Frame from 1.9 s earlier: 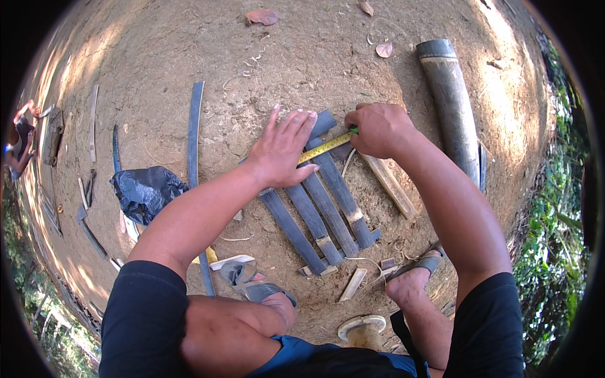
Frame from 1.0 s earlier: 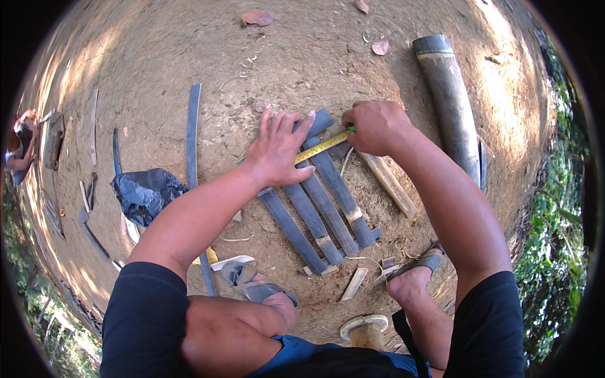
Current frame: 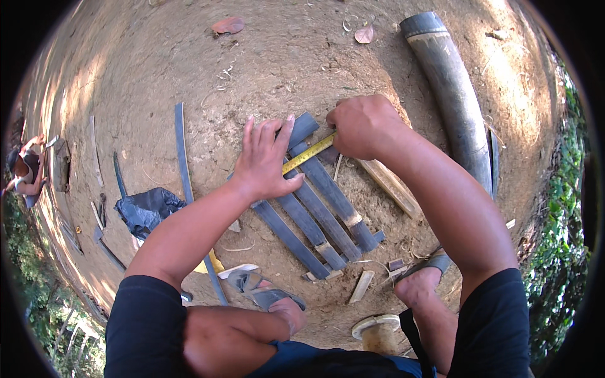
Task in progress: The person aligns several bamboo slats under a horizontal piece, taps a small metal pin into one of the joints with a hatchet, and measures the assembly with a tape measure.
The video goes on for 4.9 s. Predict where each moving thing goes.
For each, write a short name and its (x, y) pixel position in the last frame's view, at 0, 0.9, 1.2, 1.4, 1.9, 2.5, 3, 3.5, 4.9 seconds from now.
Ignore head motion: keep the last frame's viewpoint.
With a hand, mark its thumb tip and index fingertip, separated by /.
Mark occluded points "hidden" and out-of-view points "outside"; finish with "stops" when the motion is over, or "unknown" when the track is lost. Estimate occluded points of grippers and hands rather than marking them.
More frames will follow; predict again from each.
green tape measure with yellow blade: (337, 134) (338, 134) (338, 132) (338, 132) (339, 133) (339, 133) (339, 133) (340, 153) (325, 221)
left hand: (298, 175)/(288, 117) (298, 173)/(287, 119) (298, 172)/(288, 120) (299, 172)/(288, 120) (298, 171)/(288, 122) (300, 172)/(289, 122) (297, 171)/(293, 125) (292, 160)/(287, 123) (267, 175)/(259, 148)
right hand: (347, 137)/(344, 130) (347, 136)/(344, 129) (347, 136)/(345, 130) (348, 136)/(346, 130) (347, 135)/(346, 130) (347, 135)/(346, 129) (346, 135)/(347, 129) (345, 154)/(342, 147) (325, 226)/(315, 202)

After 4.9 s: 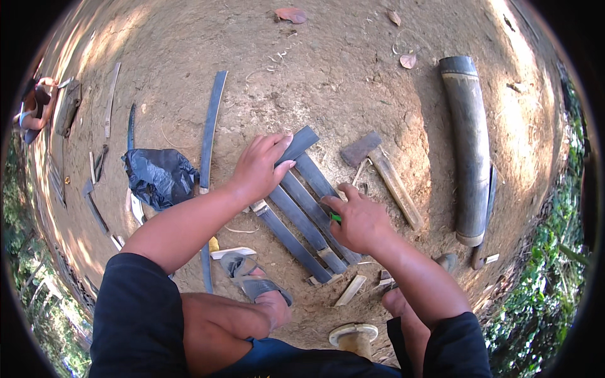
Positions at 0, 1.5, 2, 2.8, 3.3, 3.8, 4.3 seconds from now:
green tape measure with yellow blade: (337, 217) (349, 201) (343, 199) (316, 244) (374, 166) (367, 146) (359, 138)
left hand: (291, 162)/(291, 134) (288, 155)/(294, 137) (292, 155)/(296, 138) (301, 250)/(298, 244) (255, 210)/(255, 212) (249, 195)/(244, 193) (308, 191)/(296, 138)
right hand: (336, 222)/(329, 198) (339, 207)/(337, 188) (340, 204)/(329, 183) (315, 252)/(314, 223) (374, 171)/(365, 160) (366, 152)/(360, 144) (360, 144)/(353, 136)

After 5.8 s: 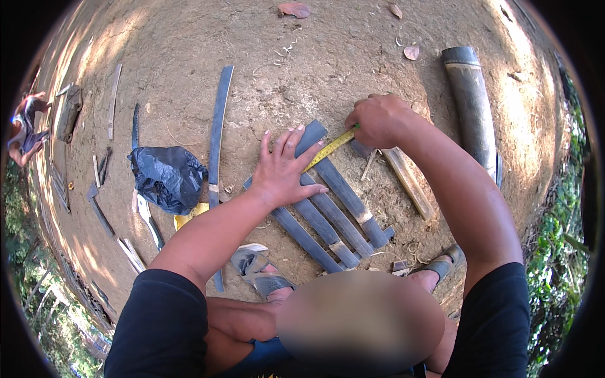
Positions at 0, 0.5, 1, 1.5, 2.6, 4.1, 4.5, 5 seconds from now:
green tape measure with yellow blade: (355, 129) (356, 127) (356, 128) (357, 127) (358, 127) (426, 132) (441, 127) (350, 128)
right hand: (364, 134)/(354, 129) (365, 132)/(352, 126) (364, 131)/(352, 127) (364, 132)/(353, 126) (365, 132)/(353, 126) (419, 129)/(416, 120) (435, 128)/(429, 122) (355, 130)/(350, 125)

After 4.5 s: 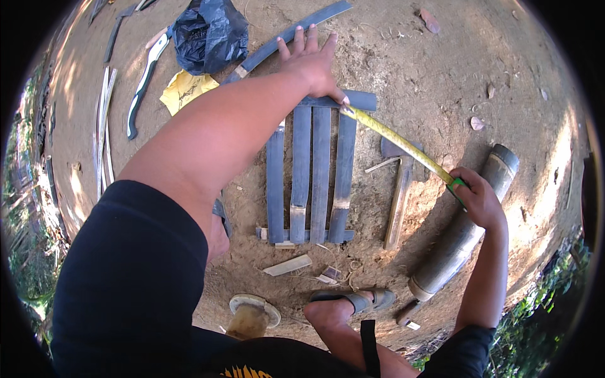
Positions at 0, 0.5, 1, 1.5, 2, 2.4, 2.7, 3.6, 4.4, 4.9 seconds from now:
green tape measure with yellow blade: (458, 187) (394, 125) (401, 124) (400, 124) (410, 149) (467, 160) (457, 170) (456, 175) stops
hatchet with wooden handle: (402, 187) (402, 187) (402, 187) (402, 187) (402, 187) (402, 187) (402, 187) (373, 176) stops
right hand: (453, 184)/(450, 177) (395, 131)/(391, 126) (402, 129)/(396, 124) (401, 128)/(397, 126) (409, 147)/(405, 135) (462, 153)/(472, 148) (438, 164)/(470, 154) (367, 200)/(375, 179) (362, 198)/(368, 177) (363, 197)/(369, 177)

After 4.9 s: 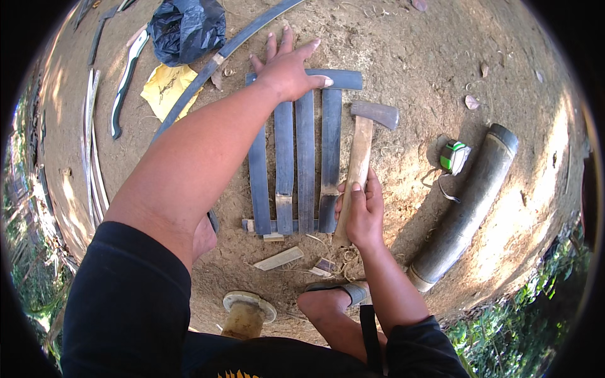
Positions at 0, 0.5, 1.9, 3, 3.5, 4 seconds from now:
hatchet with wooden handle: (360, 158) (362, 158) (399, 153) (382, 192) stops
right hand: (353, 183)/(360, 162) (353, 183)/(359, 163) (379, 183)/(403, 160) (351, 99)/(346, 87) (356, 98)/(350, 88) (355, 102)/(348, 90)

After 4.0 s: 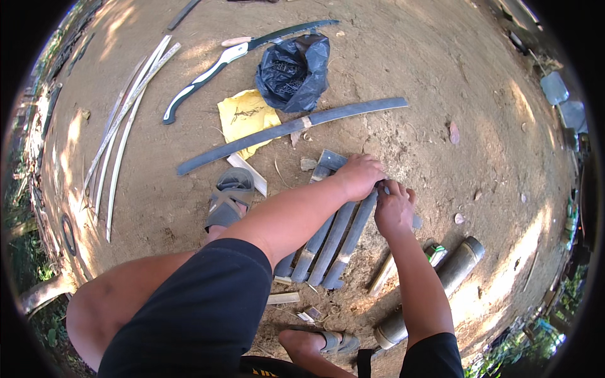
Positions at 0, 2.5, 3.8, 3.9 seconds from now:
left hand: (372, 188)/(381, 179) (289, 72)/(288, 72) (371, 172)/(369, 166) (371, 172)/(368, 165)

